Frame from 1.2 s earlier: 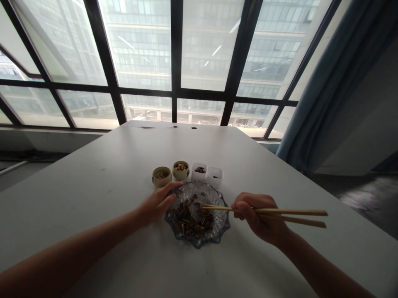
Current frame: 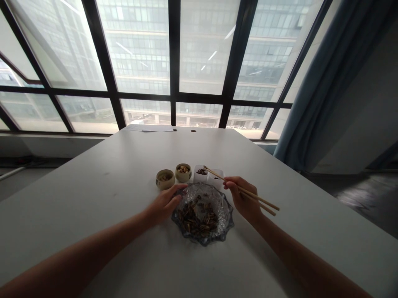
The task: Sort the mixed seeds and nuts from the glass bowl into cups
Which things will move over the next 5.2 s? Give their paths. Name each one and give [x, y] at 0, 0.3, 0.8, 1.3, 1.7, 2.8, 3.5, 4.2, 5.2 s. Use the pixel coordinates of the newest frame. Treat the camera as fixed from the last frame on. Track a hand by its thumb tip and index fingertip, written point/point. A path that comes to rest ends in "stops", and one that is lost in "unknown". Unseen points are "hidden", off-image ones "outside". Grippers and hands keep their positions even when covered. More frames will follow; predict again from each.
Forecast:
pair of wooden chopsticks: [241, 190] [264, 195] [246, 214] [241, 218] [239, 219] [245, 198] [259, 199] [267, 203] [240, 225]
left hand: [181, 196]/[187, 187] [180, 196]/[186, 187] [181, 196]/[186, 187] [181, 196]/[187, 187] [181, 196]/[187, 187] [182, 207]/[189, 206] [185, 202]/[188, 193] [188, 220]/[193, 203] [184, 207]/[195, 197]
right hand: [229, 180]/[226, 182] [253, 181]/[238, 185] [224, 203]/[226, 212] [220, 207]/[220, 215] [218, 209]/[218, 219] [235, 185]/[229, 197] [246, 184]/[237, 189] [249, 189]/[238, 199] [216, 218]/[212, 222]

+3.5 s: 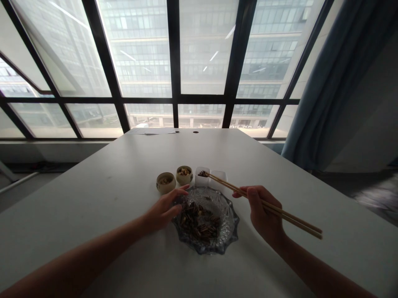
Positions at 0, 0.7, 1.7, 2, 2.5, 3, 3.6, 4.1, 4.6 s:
pair of wooden chopsticks: [262, 204] [270, 208] [241, 232] [252, 214] [253, 196] [252, 200] [254, 197] [249, 192] [243, 221]
dark sunflower seed: hidden hidden hidden [192, 198] [202, 185] [200, 189] [202, 185] hidden hidden
left hand: [184, 206]/[188, 196] [187, 226]/[192, 208] [183, 212]/[195, 201] [183, 210]/[192, 198] [185, 233]/[179, 215] [186, 259]/[178, 224] [187, 254]/[180, 225] [189, 256]/[181, 225] [186, 212]/[189, 199]
right hand: [248, 187]/[239, 192] [251, 193]/[239, 203] [215, 224]/[211, 229] [230, 200]/[224, 211] [243, 184]/[236, 191] [241, 186]/[233, 194] [245, 185]/[236, 192] [235, 181]/[230, 182] [221, 212]/[220, 219]

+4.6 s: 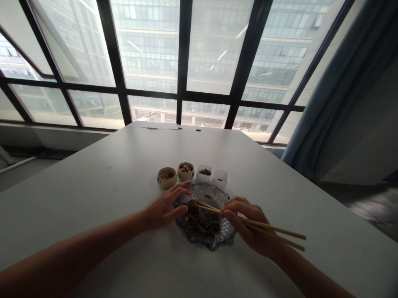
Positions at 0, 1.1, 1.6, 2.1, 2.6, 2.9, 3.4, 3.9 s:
pair of wooden chopsticks: [246, 222] [249, 224] [256, 224] [264, 223] [271, 224] [273, 222] [267, 213] [263, 214]
right hand: [224, 210]/[222, 218] [226, 214]/[224, 221] [230, 211]/[229, 222] [236, 211]/[236, 226] [239, 211]/[245, 231] [243, 210]/[248, 230] [240, 205]/[244, 224] [236, 205]/[238, 220]

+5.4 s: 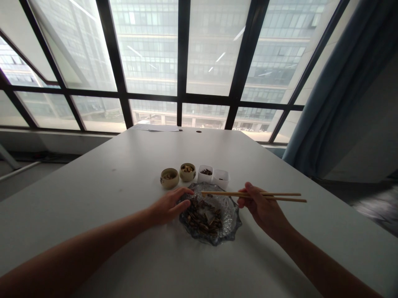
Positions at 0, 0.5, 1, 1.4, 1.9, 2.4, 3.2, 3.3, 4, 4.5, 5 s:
pair of wooden chopsticks: [254, 195] [206, 167] [248, 207] [246, 213] [248, 197] [249, 194] [252, 207] [247, 210] [250, 195] [244, 191] [245, 212]
right hand: [247, 184]/[240, 192] [196, 157]/[195, 167] [231, 196]/[229, 207] [225, 205]/[227, 218] [242, 185]/[235, 195] [246, 181]/[240, 191] [239, 194]/[232, 205] [231, 201]/[228, 212] [244, 182]/[234, 191] [234, 182]/[229, 184] [229, 202]/[225, 214]

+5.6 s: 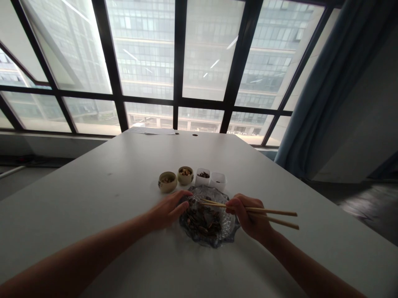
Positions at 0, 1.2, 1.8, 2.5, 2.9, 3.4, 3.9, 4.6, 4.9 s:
pair of wooden chopsticks: [249, 211] [253, 198] [250, 215] [252, 209] [251, 213] [252, 210] [248, 214] [243, 220] [244, 221]
right hand: [232, 199]/[227, 211] [251, 186]/[233, 201] [232, 202]/[231, 218] [235, 197]/[231, 209] [231, 201]/[231, 217] [236, 198]/[231, 211] [229, 203]/[228, 217] [223, 208]/[226, 220] [222, 209]/[226, 221]

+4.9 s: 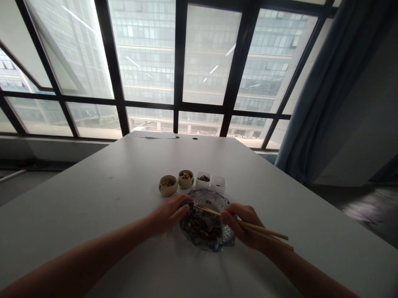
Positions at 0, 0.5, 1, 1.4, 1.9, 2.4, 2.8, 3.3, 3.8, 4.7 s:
pair of wooden chopsticks: [244, 224] [242, 225] [249, 219] [246, 220] [243, 215] [243, 218] [261, 197] [248, 184] [229, 186] [214, 189]
scalloped glass bowl: [209, 219] [209, 220] [209, 220] [209, 220] [208, 219] [209, 220] [209, 220] [209, 219] [215, 241] [213, 242]
dark sunflower seed: hidden hidden hidden hidden hidden [197, 202] [210, 188] [198, 192] [187, 195] [187, 195]
left hand: [189, 206]/[193, 202] [189, 206]/[193, 202] [189, 206]/[193, 202] [189, 206]/[193, 202] [189, 206]/[193, 202] [190, 205]/[193, 201] [190, 205]/[192, 201] [189, 206]/[193, 201] [192, 219]/[193, 219] [191, 218]/[193, 218]
right hand: [222, 213]/[226, 224] [221, 213]/[225, 223] [229, 206]/[229, 222] [221, 211]/[227, 221] [220, 206]/[223, 215] [220, 208]/[223, 218] [254, 182]/[247, 192] [237, 172]/[233, 183] [214, 179]/[218, 192] [201, 185]/[207, 196]

